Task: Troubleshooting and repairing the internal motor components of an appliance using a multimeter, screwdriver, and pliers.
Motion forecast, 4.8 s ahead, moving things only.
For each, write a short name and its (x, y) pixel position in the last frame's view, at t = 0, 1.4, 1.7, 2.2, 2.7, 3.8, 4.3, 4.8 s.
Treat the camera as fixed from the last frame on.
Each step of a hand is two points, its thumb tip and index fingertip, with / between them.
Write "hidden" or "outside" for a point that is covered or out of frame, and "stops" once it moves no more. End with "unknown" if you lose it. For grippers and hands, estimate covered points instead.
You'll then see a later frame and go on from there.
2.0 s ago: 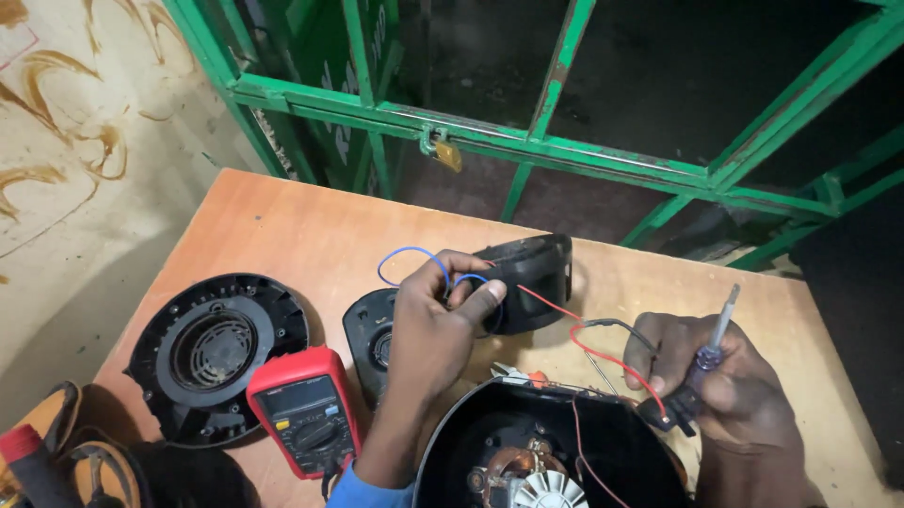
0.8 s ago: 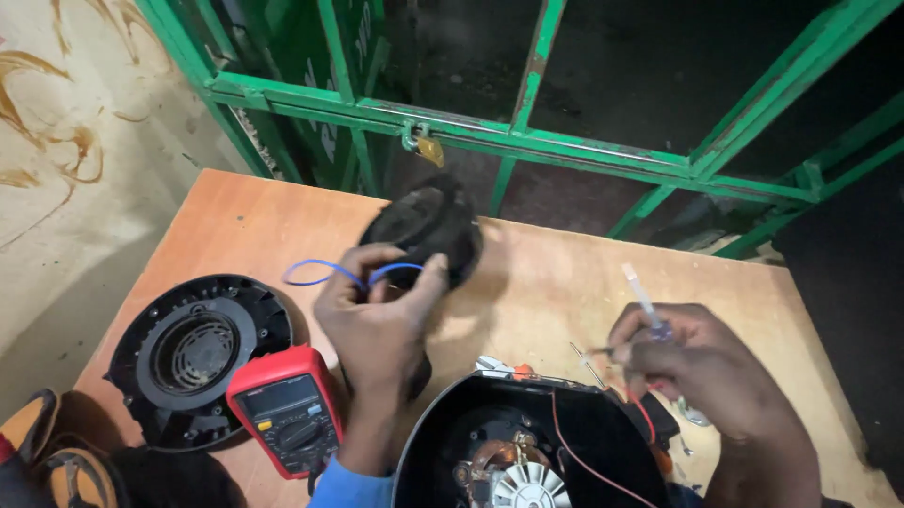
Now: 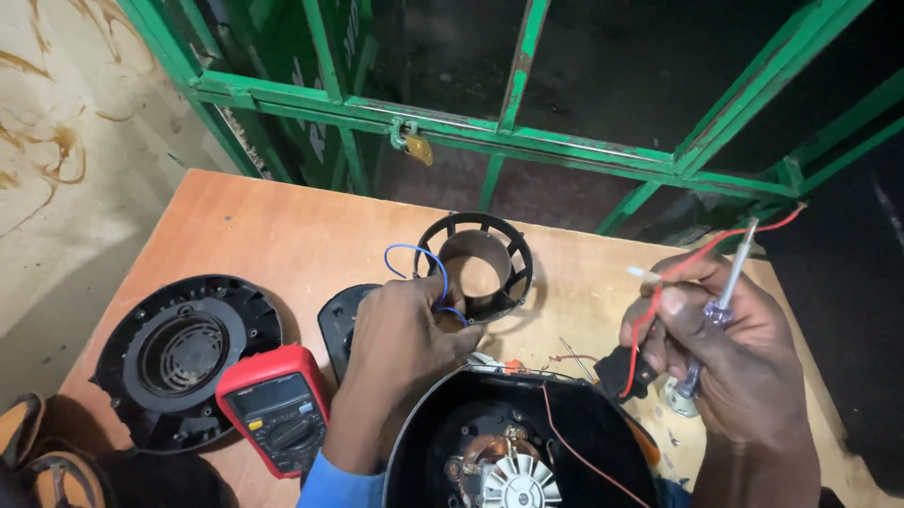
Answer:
clear purple-handled screwdriver: (719, 309) (778, 377) (830, 485) outside outside outside outside outside
black rotary switch with red wires: (624, 373) (552, 342) (562, 389) (546, 397) (519, 406) (477, 414) (509, 432) (548, 449)
loose blue wire: (435, 268) (446, 309) (453, 342) (446, 341) (427, 342) (396, 371) (410, 419) (472, 426)
power cord with brown and blue leads: (593, 470) (593, 470) (593, 470) outside outside outside stops
left hand: (475, 332)/(443, 318) (551, 367)/(540, 363) (561, 404)/(547, 406) (551, 393)/(549, 388) (527, 395)/(527, 404) (448, 382)/(451, 437) (503, 454)/(456, 485) outside
right hand: (664, 295)/(655, 285) (695, 357)/(648, 330) (754, 452)/(693, 438) outside outside outside outside outside/(678, 436)

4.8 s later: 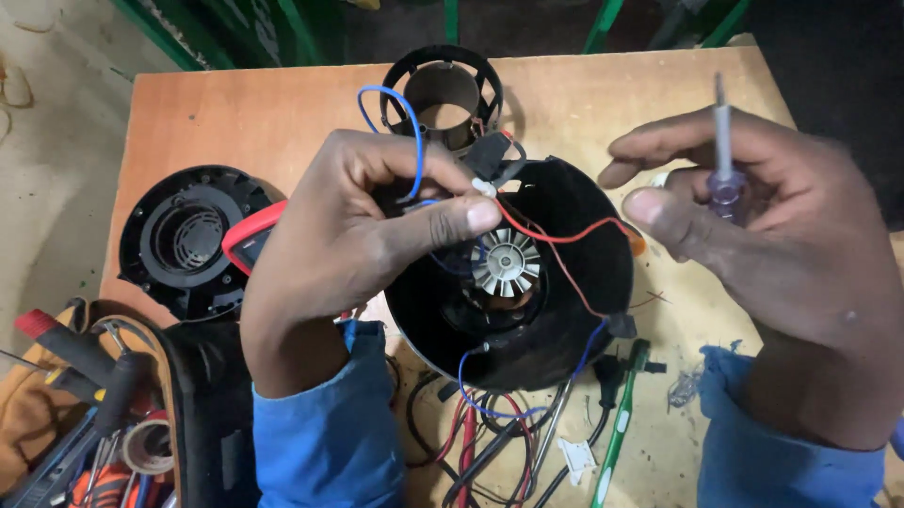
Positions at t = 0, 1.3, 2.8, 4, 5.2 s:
clear purple-handled screwdriver: (725, 181) (597, 212) (593, 212) (634, 136) (698, 94)
black rotary switch with red wires: (489, 155) (500, 121) (478, 119) (518, 142) (559, 149)
loose blue wire: (417, 148) (387, 121) (384, 117) (457, 145) (473, 119)
left hand: (502, 214)/(494, 216) (445, 109)/(441, 135) (448, 109)/(457, 136) (503, 214)/(539, 209) (552, 170)/(526, 185)
right hand: (626, 204)/(625, 155) (561, 220)/(538, 188) (552, 243)/(547, 225) (554, 153)/(542, 139) (676, 150)/(665, 115)

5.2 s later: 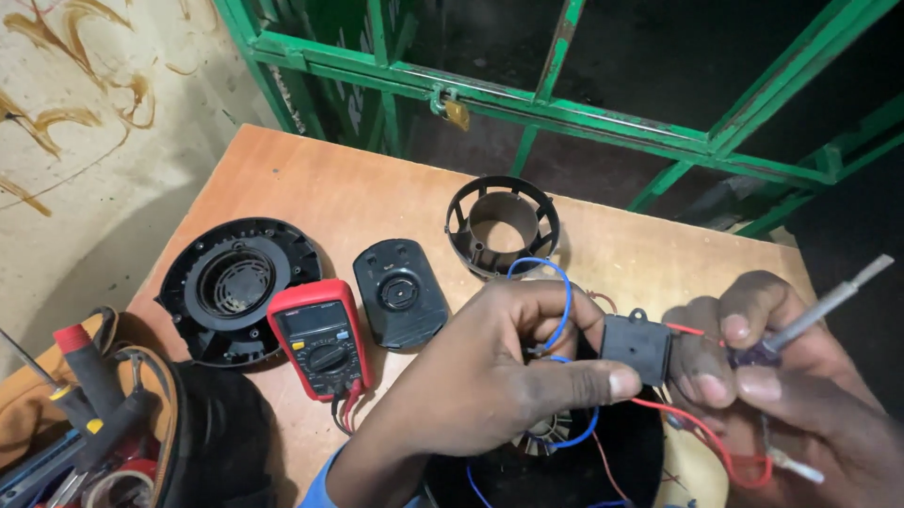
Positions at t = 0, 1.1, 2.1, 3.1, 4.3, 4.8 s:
clear purple-handled screwdriver: (777, 341) (814, 391) (824, 394) (862, 410) outside (854, 351)
black rotary switch with red wires: (636, 349) (623, 352) (621, 356) (607, 336) (606, 318) (614, 324)
loose blue wire: (565, 303) (553, 292) (550, 290) (538, 285) stops
left hand: (635, 382)/(601, 378) (622, 375)/(597, 352) (617, 380)/(599, 359) (615, 339)/(569, 361) (603, 344)/(575, 344) (602, 327)/(586, 349)
right hand: (748, 385)/(739, 345) (719, 397)/(686, 366) (808, 435)/(714, 370) (799, 472)/(757, 358) (875, 366)/(855, 366) (770, 358)/(730, 319)

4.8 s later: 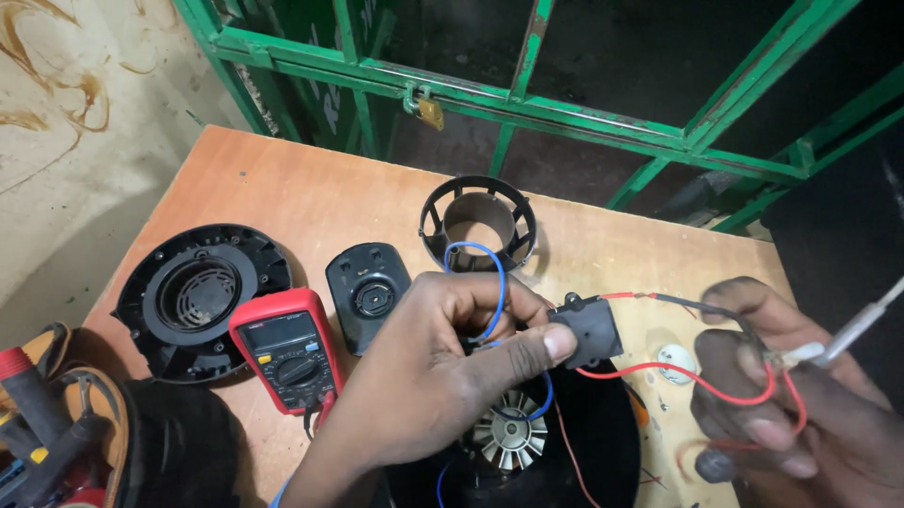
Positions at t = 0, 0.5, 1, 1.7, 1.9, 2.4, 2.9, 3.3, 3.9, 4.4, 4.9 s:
clear purple-handled screwdriver: (826, 353) (733, 380) (743, 355) (716, 353) (730, 352) (757, 349) (750, 346) (746, 345) stops
black rotary switch with red wires: (586, 330) (604, 359) (684, 319) (653, 322) (662, 292) (688, 270) (673, 281) (661, 285) (665, 285) (649, 287) (649, 277)
loose blue wire: (501, 289) (512, 294) (517, 295) (535, 298) (532, 298) (491, 282) (400, 267) (359, 261) (276, 254) (290, 348) hidden
left hand: (571, 336)/(557, 358) (583, 349)/(587, 366) (558, 342)/(579, 309) (565, 350)/(566, 356) (560, 344)/(558, 356) (535, 321)/(538, 333) (455, 298)/(466, 295) (390, 299)/(366, 327) (210, 222)/(234, 211) (294, 312)/(284, 296) (367, 355)/(336, 355)
right hand: (744, 361)/(703, 321) (613, 394)/(608, 336) (738, 301)/(700, 329) (679, 355)/(642, 323) (693, 293)/(657, 280) (722, 285)/(712, 296) (706, 293)/(703, 322) (703, 293)/(691, 322) (701, 297)/(708, 336) (686, 294)/(679, 316) (686, 287)/(668, 307)

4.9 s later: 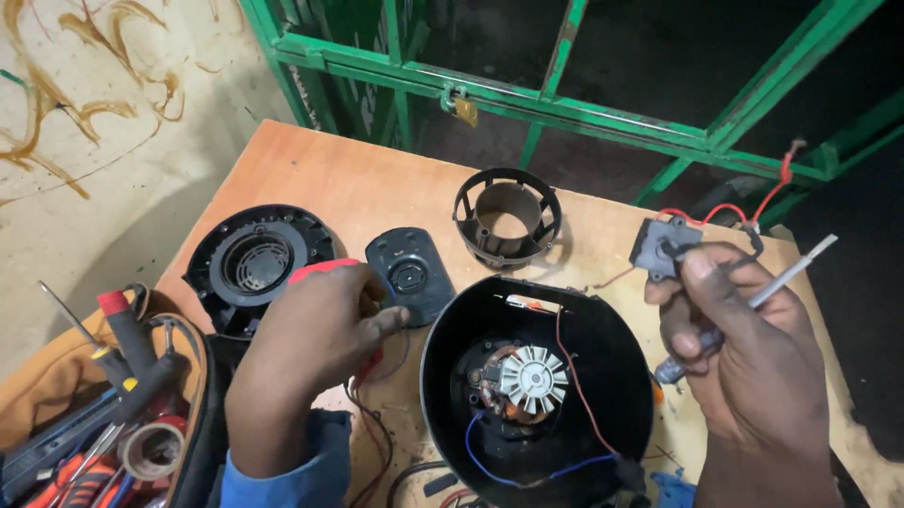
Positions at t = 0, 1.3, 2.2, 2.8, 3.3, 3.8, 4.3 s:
clear purple-handled screwdriver: (744, 310) (711, 273) (669, 275) stops
black rotary switch with red wires: (664, 250) (639, 218) (591, 236) (583, 241) (576, 246) stops
power cord with brown and blue leads: (630, 473) (630, 473) (630, 473) (501, 453) (475, 459) (496, 431) (496, 431)
left hand: (407, 316)/(379, 317) (551, 358)/(556, 365) (537, 349)/(528, 368) (483, 386)/(479, 394) (453, 391)/(479, 341) (458, 357)/(481, 318) (541, 257)/(531, 227)
right hand: (697, 258)/(681, 277) (662, 225)/(654, 243) (613, 244)/(603, 254) (606, 244)/(600, 240) (597, 249)/(601, 250) (594, 251)/(606, 255) (596, 252)/(608, 256)

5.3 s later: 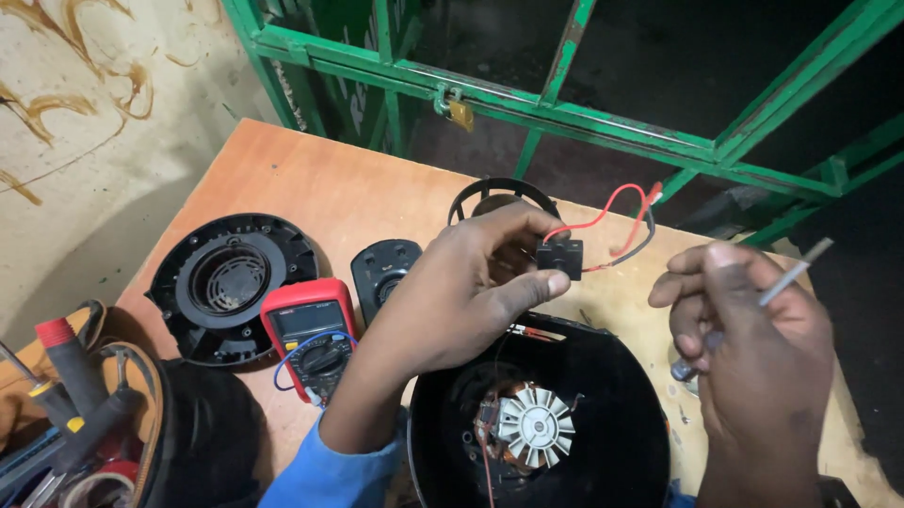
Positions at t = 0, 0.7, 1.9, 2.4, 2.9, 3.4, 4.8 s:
clear purple-handled screwdriver: (751, 308) (734, 322) (769, 322) (776, 335) (784, 333) (775, 338) (641, 329)
black rotary switch with red wires: (559, 257) (538, 239) (512, 229) (510, 231) (514, 233) (519, 236) (576, 269)
left hand: (565, 278)/(565, 255) (538, 250)/(546, 223) (502, 221)/(508, 211) (504, 223)/(515, 217) (509, 228)/(524, 222) (506, 224)/(532, 229) (537, 294)/(568, 276)
right hand: (713, 244)/(678, 270) (662, 269)/(633, 278) (678, 276)/(674, 284) (738, 301)/(711, 275) (703, 313)/(708, 271) (680, 307)/(683, 285) (585, 291)/(591, 319)

